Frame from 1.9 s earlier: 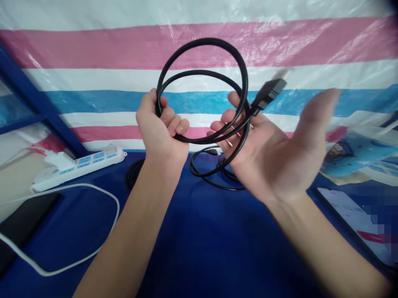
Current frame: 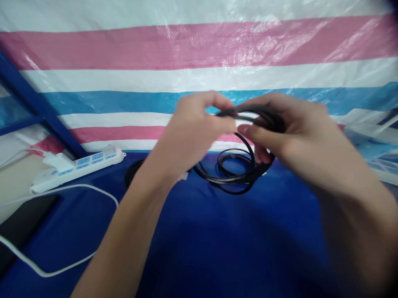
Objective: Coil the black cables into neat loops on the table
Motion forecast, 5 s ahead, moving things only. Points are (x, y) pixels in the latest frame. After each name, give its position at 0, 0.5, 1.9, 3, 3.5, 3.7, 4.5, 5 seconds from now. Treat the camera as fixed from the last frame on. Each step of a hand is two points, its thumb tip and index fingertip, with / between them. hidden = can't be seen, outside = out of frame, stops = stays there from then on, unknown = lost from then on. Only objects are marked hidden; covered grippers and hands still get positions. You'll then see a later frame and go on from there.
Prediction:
black HDMI cable: (235, 147) (234, 145) (227, 134) (223, 159) (245, 154) (259, 156) (227, 160) (246, 170)
left hand: (233, 127)/(237, 120) (226, 123)/(230, 118) (216, 120)/(221, 117) (231, 144)/(232, 128) (236, 123)/(250, 131) (223, 139)/(220, 146) (221, 91)/(225, 77) (279, 105)/(279, 121)
right hand: (241, 130)/(234, 123) (239, 130)/(236, 101) (235, 132)/(232, 118) (224, 139)/(224, 131) (260, 131)/(260, 120) (266, 130)/(266, 117) (223, 156)/(223, 158) (217, 153)/(219, 159)

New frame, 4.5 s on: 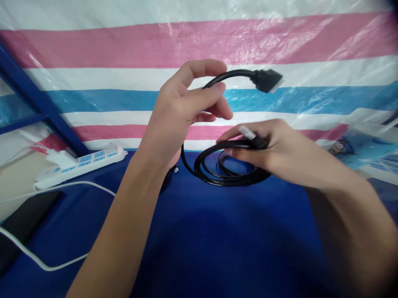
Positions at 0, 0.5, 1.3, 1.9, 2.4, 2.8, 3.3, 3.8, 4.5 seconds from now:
black HDMI cable: (229, 157) (248, 166) (219, 145) (229, 128) (233, 131) (225, 124) (235, 174) (228, 165) (236, 138)
left hand: (223, 87)/(227, 73) (283, 100)/(282, 117) (235, 117)/(226, 121) (233, 112)/(216, 124) (212, 81)/(210, 123) (204, 85)/(206, 111) (266, 162)/(246, 170) (240, 157)/(234, 156) (230, 127)/(228, 124)
right hand: (224, 153)/(225, 155) (219, 150)/(221, 156) (231, 132)/(237, 138) (240, 115)/(243, 114) (242, 122)/(236, 117) (233, 121)/(231, 118) (232, 161)/(217, 153) (238, 146)/(221, 140) (239, 121)/(248, 123)

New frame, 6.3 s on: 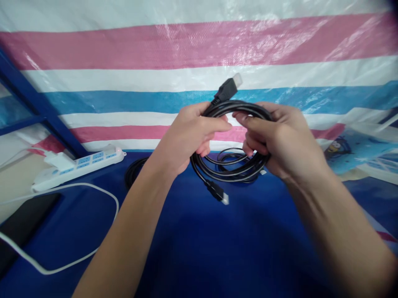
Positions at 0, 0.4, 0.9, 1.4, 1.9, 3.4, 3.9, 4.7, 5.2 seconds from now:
black HDMI cable: (231, 139) (231, 122) (227, 129) (233, 136) (233, 133) (232, 152) (224, 145) (235, 155) (236, 154)
left hand: (230, 126)/(227, 124) (218, 106)/(209, 108) (232, 111)/(224, 128) (238, 110)/(207, 133) (224, 121)/(204, 129) (218, 141)/(220, 144) (210, 139)/(213, 141) (221, 147)/(222, 149) (224, 149)/(228, 152)
right hand: (236, 118)/(244, 122) (243, 105)/(239, 105) (236, 111)/(238, 125) (242, 114)/(244, 121) (262, 81)/(258, 127) (236, 179)/(238, 180) (251, 175)/(255, 181) (255, 178)/(267, 183) (259, 181)/(262, 177)

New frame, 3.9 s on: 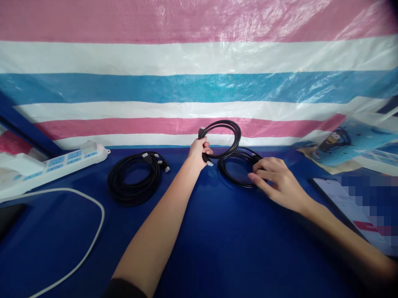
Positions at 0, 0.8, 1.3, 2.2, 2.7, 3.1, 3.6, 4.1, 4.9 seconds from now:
black HDMI cable: (221, 139) (232, 150) (233, 148) (234, 154) (241, 160) (242, 163) (244, 164) (241, 167) (241, 167)
black HDMI cable: (135, 175) (135, 175) (135, 175) (135, 175) (135, 175) (135, 175) (135, 175) (133, 177) (101, 86)
left hand: (205, 132)/(207, 135) (217, 141)/(217, 143) (220, 143)/(224, 146) (221, 143)/(222, 144) (232, 150)/(227, 145) (233, 153)/(229, 145) (235, 159)/(229, 154) (164, 178)/(159, 169) unknown
right hand: (251, 172)/(254, 179) (253, 174)/(266, 179) (257, 177)/(261, 172) (261, 159)/(261, 149) (248, 161)/(252, 148) (249, 167)/(254, 153) (252, 160)/(257, 151) (254, 170)/(262, 147) (195, 154)/(217, 111)

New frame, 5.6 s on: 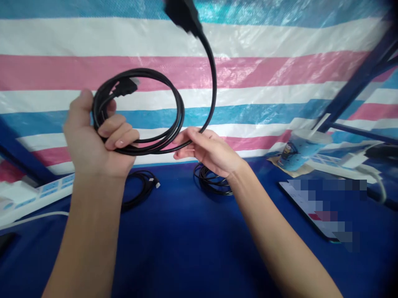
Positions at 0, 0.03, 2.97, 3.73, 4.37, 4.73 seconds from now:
black HDMI cable: (141, 112) (147, 114) (141, 123) (176, 219) (189, 175) (183, 146)
left hand: (89, 92)/(111, 103) (104, 98)/(118, 107) (94, 103)/(102, 102) (176, 159)/(184, 132) (188, 153)/(193, 148) (169, 128)/(167, 135)
right hand: (188, 130)/(180, 143) (188, 126)/(179, 143) (195, 117)/(167, 129) (179, 164)/(166, 155) (196, 145)/(184, 137) (187, 136)/(181, 136)

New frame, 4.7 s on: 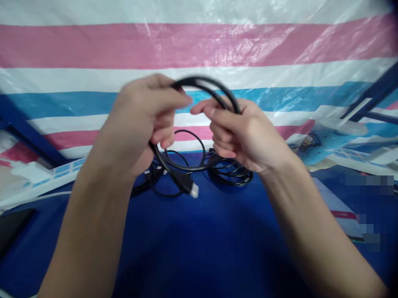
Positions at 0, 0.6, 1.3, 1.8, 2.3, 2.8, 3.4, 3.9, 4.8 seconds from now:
black HDMI cable: (196, 128) (184, 98) (214, 158) (196, 124) (210, 163) (213, 149) (202, 128) (184, 89) (228, 156)
left hand: (183, 103)/(182, 108) (155, 91)/(147, 100) (226, 138)/(224, 119) (183, 71)/(176, 83) (205, 138)/(210, 128) (211, 127)/(213, 115) (197, 111)/(194, 106) (171, 108)/(162, 114) (231, 114)/(232, 123)
right hand: (204, 114)/(196, 114) (251, 71)/(207, 89) (220, 86)/(216, 123) (213, 93)/(206, 101) (216, 135)/(200, 124) (220, 119)/(210, 110) (218, 114)/(204, 101) (187, 108)/(200, 90) (229, 137)/(224, 143)

